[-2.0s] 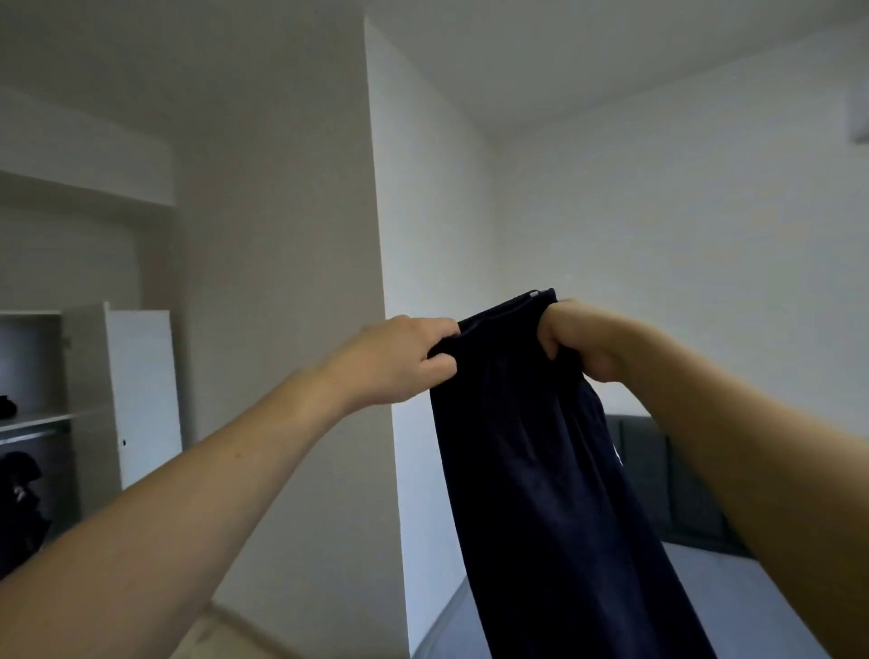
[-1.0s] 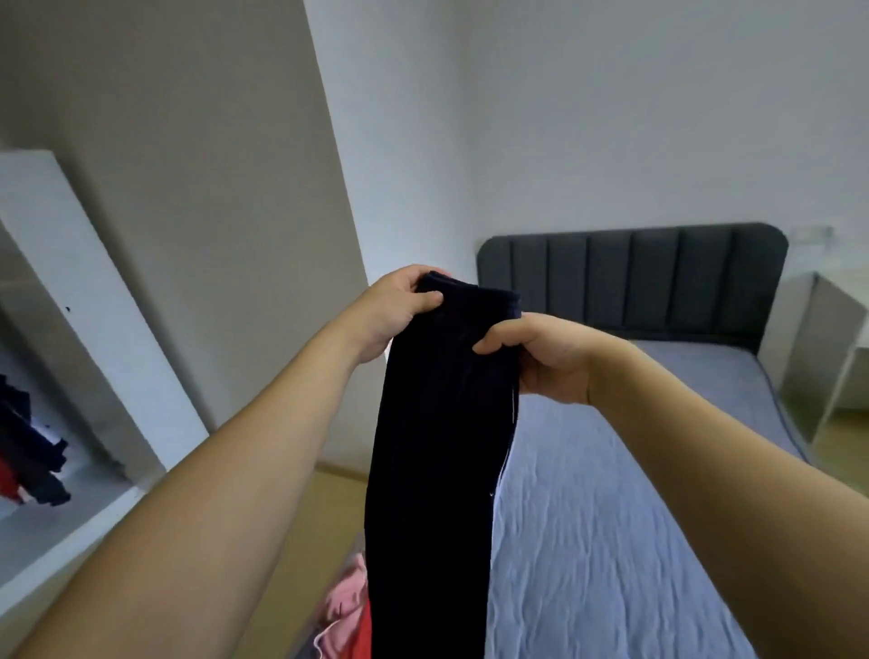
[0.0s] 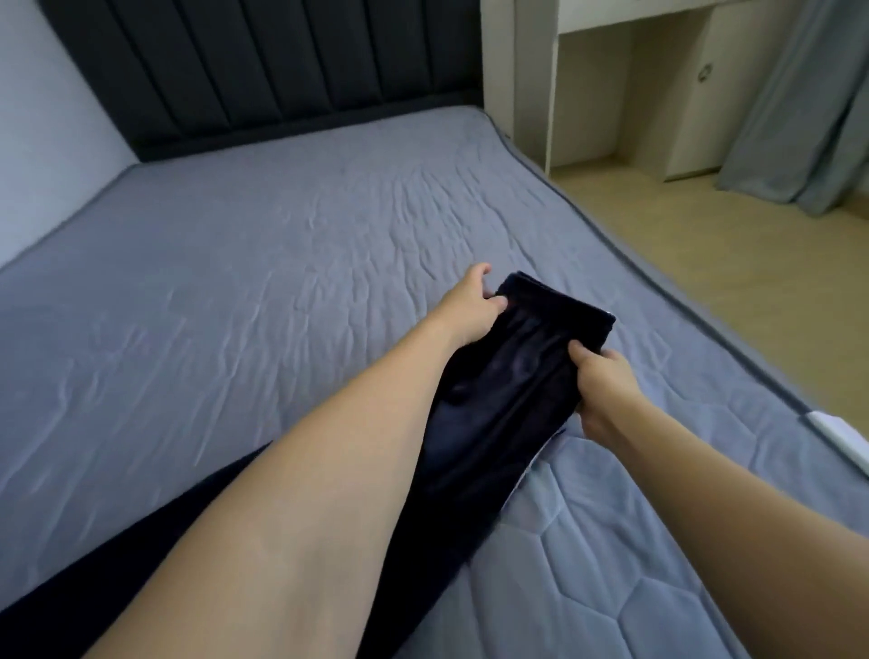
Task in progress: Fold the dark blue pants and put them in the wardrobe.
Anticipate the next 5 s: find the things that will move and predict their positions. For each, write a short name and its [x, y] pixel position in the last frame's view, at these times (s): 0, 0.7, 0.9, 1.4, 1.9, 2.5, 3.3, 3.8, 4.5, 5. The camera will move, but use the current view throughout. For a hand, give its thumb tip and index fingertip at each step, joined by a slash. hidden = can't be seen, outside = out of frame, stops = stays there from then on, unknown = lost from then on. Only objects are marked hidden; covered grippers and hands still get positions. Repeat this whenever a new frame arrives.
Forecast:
dark blue striped pants: [455, 476] [485, 444] [478, 438] [487, 417] [502, 434] [467, 434] [457, 423] [404, 437] [391, 442] [404, 439]
left hand: [503, 303]/[489, 276] [496, 314]/[482, 320] [490, 324]/[473, 322] [501, 291]/[487, 295] [520, 326]/[509, 301] [473, 333]/[468, 348] [421, 357]/[388, 360] [357, 356]/[338, 360] [331, 387]/[330, 407] [322, 381]/[306, 395]
right hand: [567, 341]/[560, 348] [598, 333]/[588, 335] [599, 327]/[587, 332] [631, 295]/[614, 304] [626, 320]/[622, 316] [589, 345]/[583, 348] [607, 335]/[601, 344] [545, 401]/[547, 401] [526, 425]/[537, 437] [519, 423]/[545, 442]

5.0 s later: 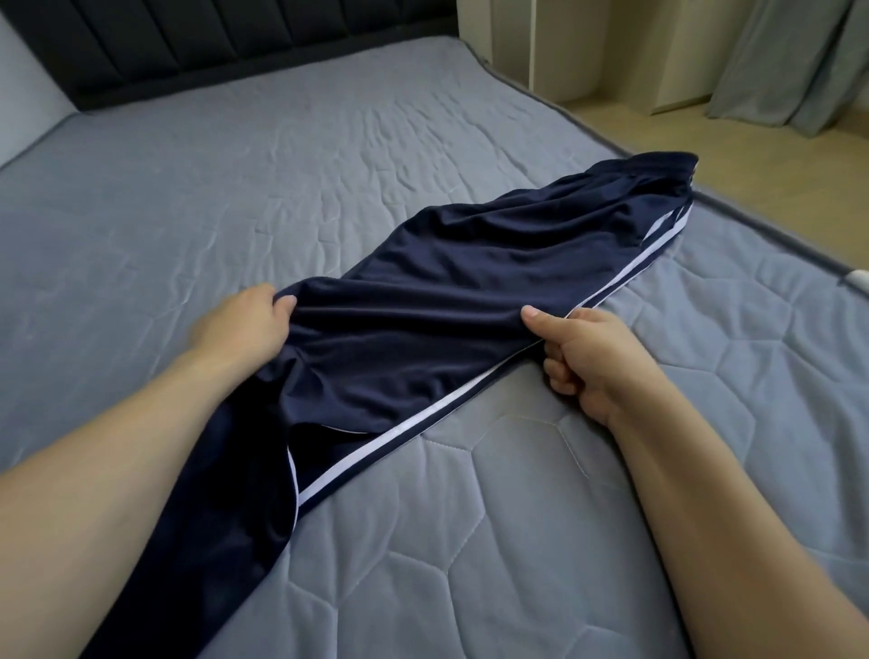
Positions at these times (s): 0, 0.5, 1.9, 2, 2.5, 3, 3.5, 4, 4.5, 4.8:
dark blue striped pants: [387, 347] [348, 373] [249, 434] [256, 420] [298, 416] [302, 408] [321, 390] [272, 426] [182, 492] [96, 545]
left hand: [287, 294]/[270, 313] [228, 395]/[184, 406] [121, 436]/[120, 424] [154, 413]/[155, 406] [210, 369]/[217, 367] [210, 390]/[194, 397] [187, 373]/[191, 366] [32, 487]/[11, 505] outside outside
right hand: [522, 310]/[555, 324] [477, 349]/[460, 340] [307, 484]/[285, 472] [313, 486]/[282, 505] [322, 486]/[302, 504] [323, 482]/[302, 503] [324, 499]/[307, 516] [251, 510]/[256, 554] outside outside

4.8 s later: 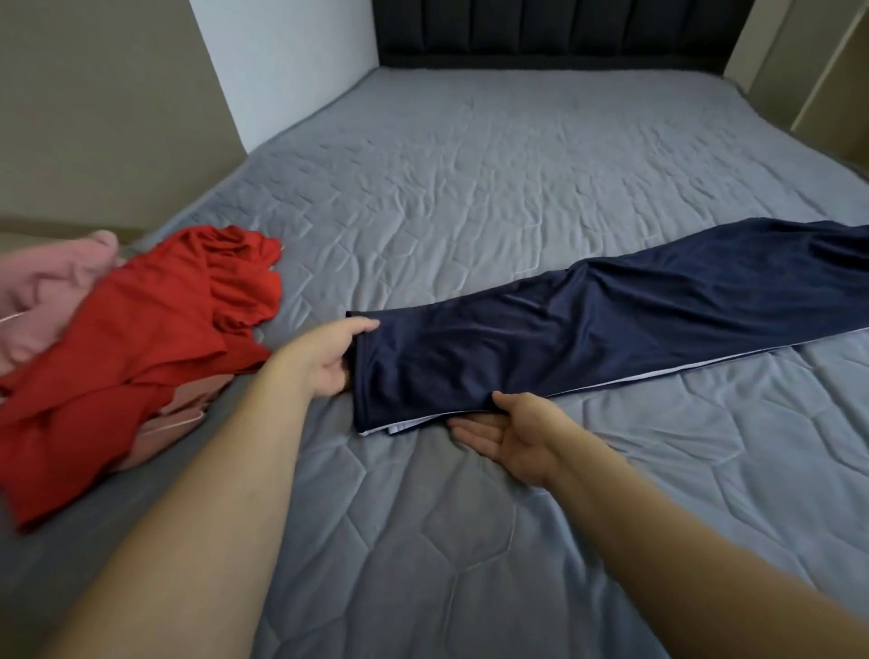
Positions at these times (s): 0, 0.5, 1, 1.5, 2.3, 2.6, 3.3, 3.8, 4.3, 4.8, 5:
dark blue striped pants: [625, 319] [628, 321] [617, 325] [563, 335] [733, 282] [783, 269] [780, 299] [780, 304] [777, 302] [723, 305] [716, 315]
left hand: [379, 329]/[388, 338] [400, 322]/[417, 333] [369, 339]/[371, 340] [321, 325]/[317, 341] [551, 210]/[554, 217] [782, 134]/[777, 147] [854, 223]/[847, 229] [854, 231]/[841, 240] [823, 233]/[798, 216] [659, 251]/[633, 268] [653, 255]/[616, 270]
right hand: [485, 397]/[461, 403] [509, 417]/[491, 383] [498, 423]/[492, 398] [369, 422]/[372, 419] [647, 292]/[646, 282] outside outside outside outside [810, 288]/[810, 267] [728, 269]/[721, 247]

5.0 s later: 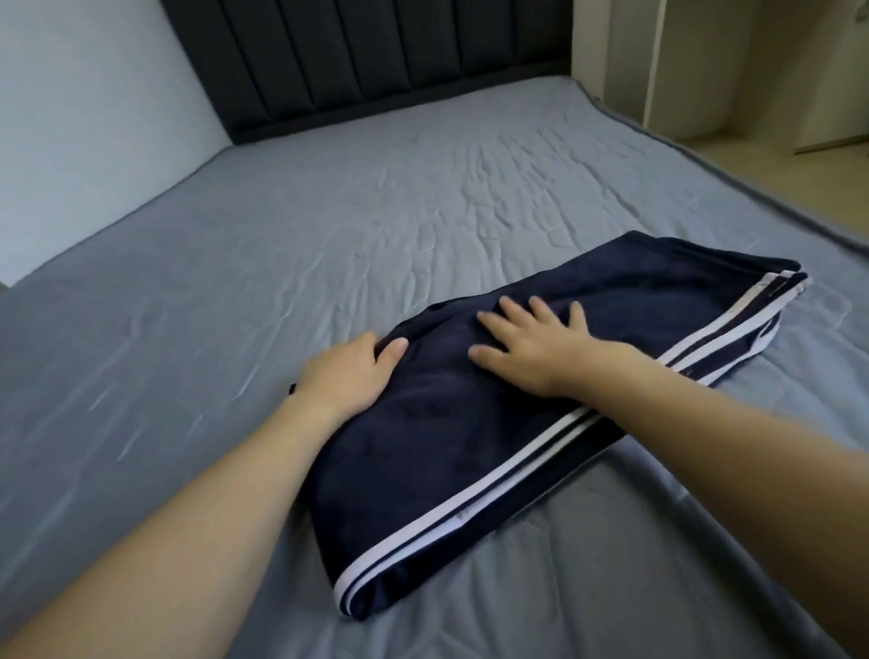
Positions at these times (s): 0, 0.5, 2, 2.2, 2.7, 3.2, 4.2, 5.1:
dark blue striped pants: [496, 401] [520, 385] [435, 462] [431, 472] [392, 466] [377, 486] hidden hidden
left hand: [398, 338]/[371, 362] [344, 382]/[336, 408] [420, 328]/[410, 336] [418, 326]/[403, 331] [257, 443]/[221, 445] [299, 483]/[320, 466] unknown
right hand: [475, 346]/[484, 306] [454, 393]/[474, 344] [549, 380]/[545, 370] [537, 385]/[533, 362] [426, 389]/[483, 378] [457, 399]/[494, 422] unknown

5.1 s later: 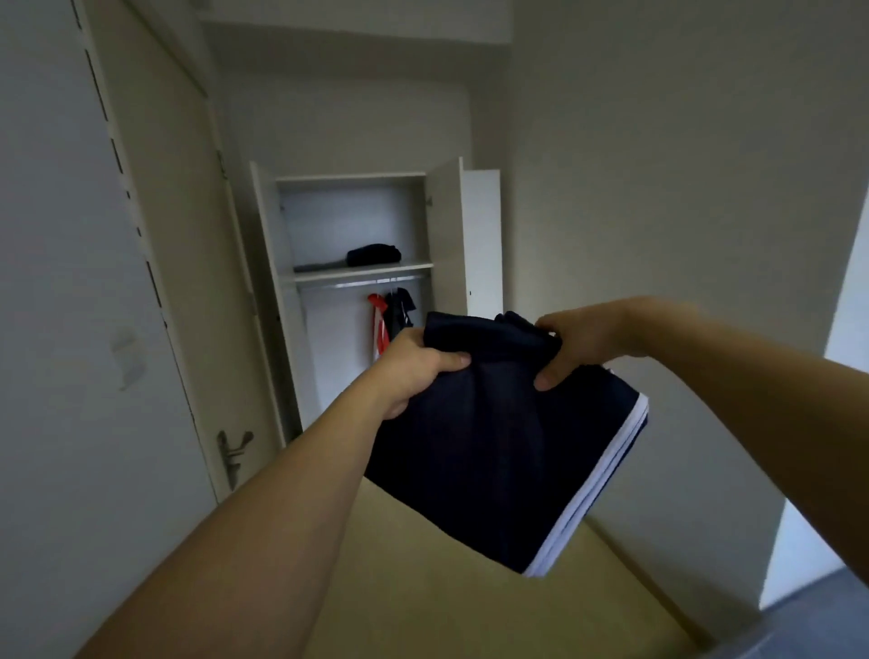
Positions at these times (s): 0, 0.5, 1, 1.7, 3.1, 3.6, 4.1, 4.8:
dark blue striped pants: [502, 435] [396, 321] [358, 275] [353, 260] [324, 272] [320, 273] [307, 269] hidden
left hand: [471, 362]/[468, 344] [378, 292]/[373, 290] [360, 259]/[359, 256] [341, 247]/[337, 247] [316, 266]/[312, 265] [312, 268]/[307, 266] [352, 250]/[349, 244] [425, 256]/[428, 248]
right hand: [536, 391]/[528, 355] [433, 273]/[434, 273] [383, 284]/[393, 273] [367, 250]/[366, 245] [332, 262]/[332, 261] [327, 263]/[330, 261] [367, 252]/[370, 246] [439, 260]/[446, 250]

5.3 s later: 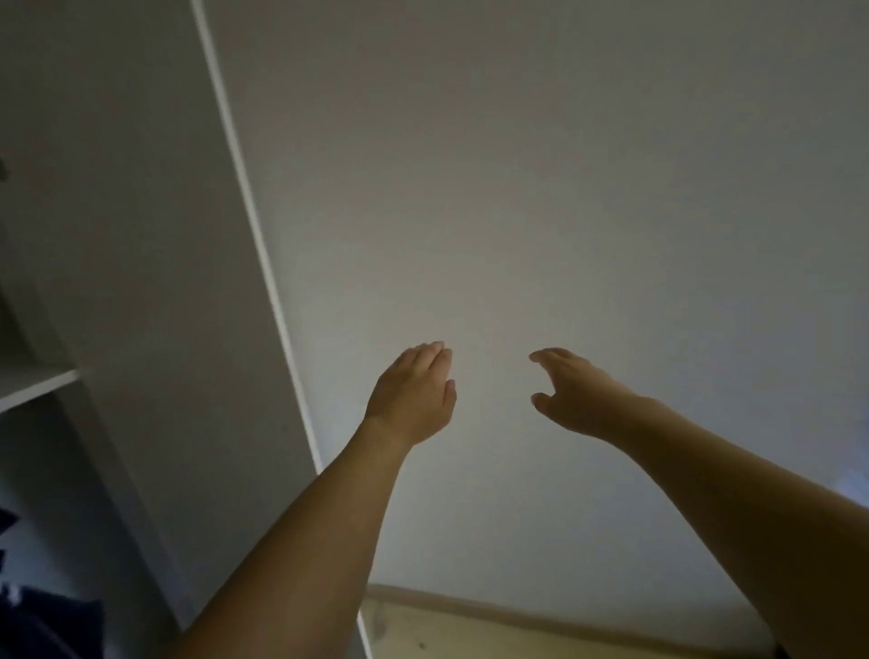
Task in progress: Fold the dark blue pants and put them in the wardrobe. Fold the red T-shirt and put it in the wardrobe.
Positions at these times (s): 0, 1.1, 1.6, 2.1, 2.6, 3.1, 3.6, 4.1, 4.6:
left hand: [450, 379]/[447, 348] outside outside outside outside outside outside outside outside
right hand: [533, 389]/[531, 348] outside outside outside outside outside outside outside outside

